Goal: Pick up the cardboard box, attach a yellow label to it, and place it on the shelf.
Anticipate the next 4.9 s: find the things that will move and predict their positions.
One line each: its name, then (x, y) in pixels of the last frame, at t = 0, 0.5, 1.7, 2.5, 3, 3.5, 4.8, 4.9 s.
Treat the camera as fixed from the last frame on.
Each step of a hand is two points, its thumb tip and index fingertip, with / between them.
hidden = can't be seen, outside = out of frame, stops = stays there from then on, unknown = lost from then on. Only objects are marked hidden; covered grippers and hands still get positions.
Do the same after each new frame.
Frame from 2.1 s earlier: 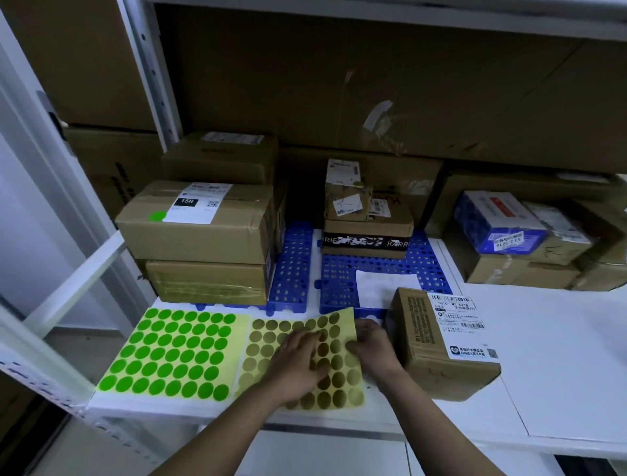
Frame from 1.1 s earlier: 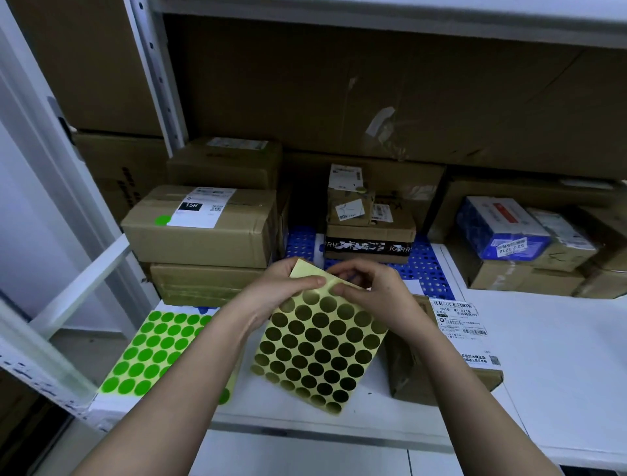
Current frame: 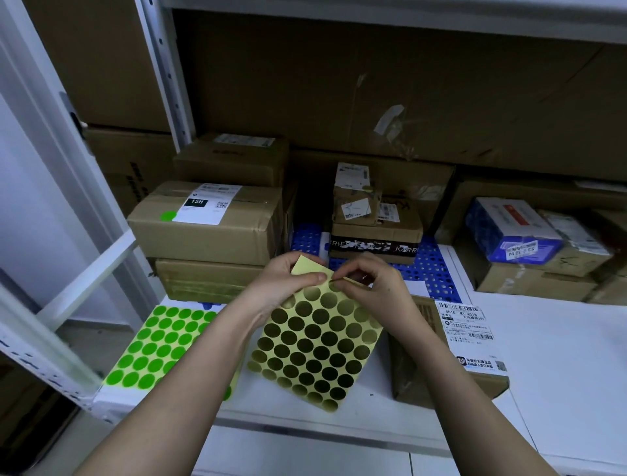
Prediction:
sheet of round gold-yellow stickers: (315, 336) (324, 336) (314, 389) (310, 386) (308, 377) stops
round gold-yellow sticker: (336, 285) (337, 282) (329, 327) (347, 303) (444, 338) (456, 360) (452, 360) (449, 360)
left hand: (325, 276)/(325, 264) (310, 283)/(307, 277) (303, 364)/(308, 351) (323, 343)/(328, 323) (410, 319)/(411, 297) (425, 336)/(430, 316) (456, 367)/(438, 317) (451, 364)/(438, 317)
right hand: (334, 285)/(333, 278) (338, 279)/(337, 273) (322, 369)/(328, 321) (347, 308)/(343, 301) (442, 333)/(445, 315) (449, 353)/(455, 329) (456, 347)/(453, 323) (454, 343)/(453, 323)

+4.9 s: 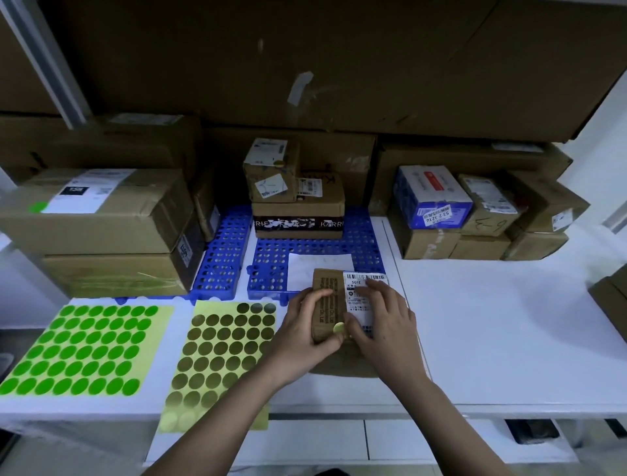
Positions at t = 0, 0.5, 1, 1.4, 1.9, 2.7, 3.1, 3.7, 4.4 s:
brown cardboard box with white shipping label: (350, 323) (349, 324) (348, 324) (353, 323) (355, 312) (275, 239) stops
round gold-yellow sticker: (340, 329) (341, 331) (260, 235) stops
left hand: (344, 332)/(335, 288) (339, 312)/(332, 286) (342, 334)/(334, 288) (301, 283)/(302, 276) (317, 282)/(341, 298) (243, 215)/(268, 235) (236, 223)/(262, 239) (237, 242)/(255, 243) (238, 240)/(258, 244)
right hand: (350, 312)/(356, 292) (348, 313)/(355, 294) (352, 325)/(352, 295) (397, 283)/(392, 281) (390, 280)/(364, 286) (308, 207)/(291, 225) (306, 212)/(288, 229) (310, 237)/(293, 241) (311, 239)/(294, 244)

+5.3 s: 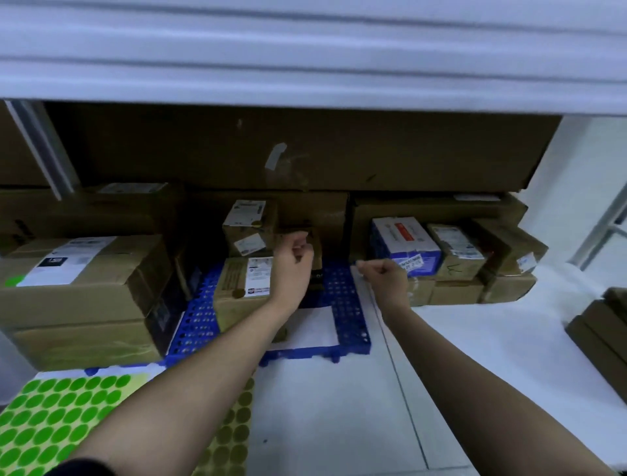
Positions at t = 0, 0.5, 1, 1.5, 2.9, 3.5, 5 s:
blue and white carton: (405, 245) (412, 246) (406, 246) (415, 245) (291, 227) (312, 292) (293, 265)
left hand: (308, 244)/(310, 231) (412, 258)/(396, 256) (437, 249)/(408, 256) (431, 243)/(409, 235) (261, 231)/(250, 227) (263, 253)/(272, 254) (222, 244)/(245, 226)
right hand: (359, 263)/(359, 269) (454, 250)/(455, 261) (419, 253)/(427, 252) (432, 240)/(442, 235) (317, 231)/(336, 228) (307, 246)/(309, 231) (331, 253)/(305, 246)

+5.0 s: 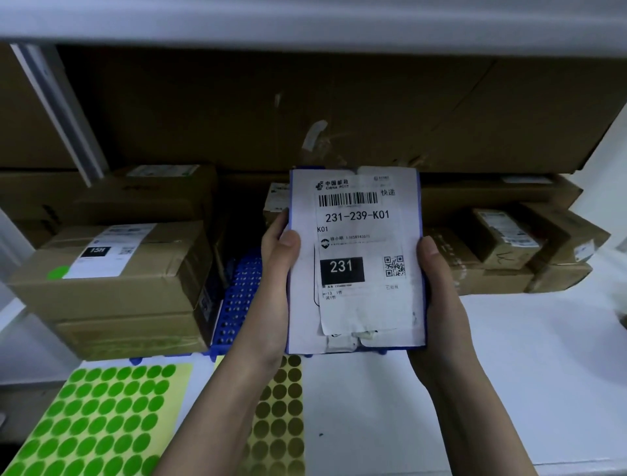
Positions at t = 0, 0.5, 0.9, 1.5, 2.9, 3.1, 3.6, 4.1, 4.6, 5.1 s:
sheet of round gold-yellow stickers: (276, 420) (276, 420) (276, 420) (276, 420) (253, 436) (255, 434) (266, 444) (253, 436) stops
blue and white carton: (356, 259) (374, 278) (385, 335) (387, 401) (343, 410) stops
left hand: (296, 239)/(305, 217) (320, 237)/(317, 233) (339, 312)/(356, 307) (350, 366)/(357, 372) (238, 354)/(227, 351) (234, 354)/(213, 355) (233, 377)/(235, 368) (242, 364)/(246, 358) (249, 356)/(252, 359) (248, 352)/(247, 359)
right hand: (419, 249)/(373, 239) (412, 243)/(383, 239) (409, 305)/(393, 293) (402, 366)/(392, 362) (281, 352)/(281, 359) (285, 354)/(290, 351) (275, 363)/(280, 356) (265, 355)/(262, 350) (254, 359)/(247, 352) (255, 355)/(246, 345)

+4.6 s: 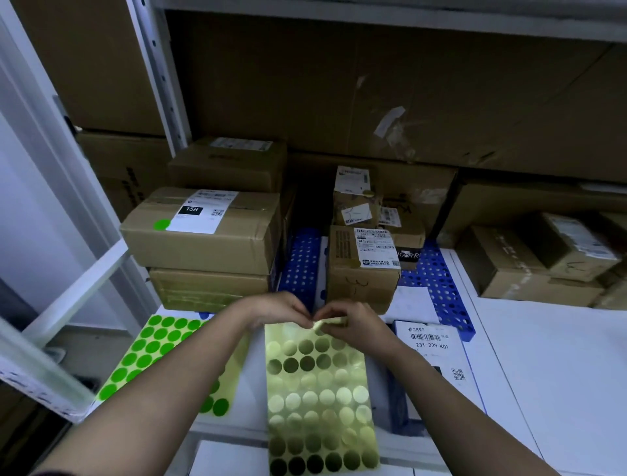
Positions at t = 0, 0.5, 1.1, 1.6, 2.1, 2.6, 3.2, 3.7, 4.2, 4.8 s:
sheet of round gold-yellow stickers: (319, 395) (317, 393) (315, 387) (315, 385) (313, 390) (306, 389) (306, 385) (311, 382) stops
blue and white carton: (437, 375) (437, 375) (437, 375) (437, 375) (437, 375) (437, 375) (437, 375) (437, 375) (476, 384) (482, 392)
round gold-yellow sticker: hidden hidden (326, 318) (325, 316) (323, 320) (337, 335) (327, 337) (384, 317) (524, 402) (532, 432)
left hand: (314, 324)/(314, 327) (314, 320)/(313, 326) (320, 316)/(320, 320) (316, 315)/(319, 321) (312, 315)/(315, 318) (300, 309)/(307, 310) (301, 312)/(311, 304) (344, 310)/(350, 302) (411, 377)/(419, 368) (415, 397)/(427, 381)
right hand: (320, 327)/(314, 319) (322, 324)/(313, 313) (324, 320)/(326, 309) (327, 314)/(321, 306) (322, 318)/(325, 318) (323, 334)/(323, 334) (332, 338)/(330, 338) (376, 314)/(374, 316) (444, 386)/(453, 389) (436, 400)/(444, 412)

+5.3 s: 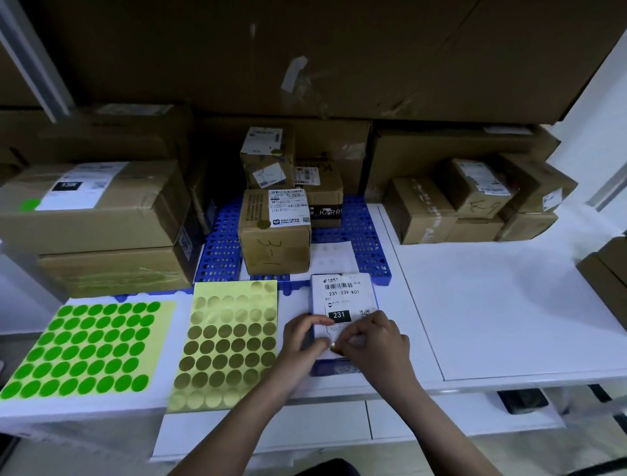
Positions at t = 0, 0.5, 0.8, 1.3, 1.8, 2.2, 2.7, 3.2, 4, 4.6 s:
blue and white carton: (345, 323) (344, 322) (345, 321) (348, 322) (349, 328) (368, 311) (369, 195) (340, 141) (325, 143) (321, 141)
round gold-yellow sticker: (335, 348) (336, 347) (338, 347) (349, 350) stops
left hand: (324, 340)/(334, 325) (335, 351)/(334, 325) (331, 337)/(333, 324) (324, 331)/(332, 318) (326, 304)/(322, 297) (357, 289)/(339, 265) (356, 233)/(334, 181) (324, 167)/(311, 140) (289, 167)/(282, 142) (284, 174)/(281, 143)
right hand: (333, 339)/(339, 336) (337, 342)/(344, 307) (341, 334)/(346, 309) (360, 319)/(360, 300) (370, 305)/(359, 305) (379, 297)/(372, 287) (392, 191)/(379, 201) (357, 145)/(355, 166) (343, 143)/(342, 159) (326, 168)/(344, 141)

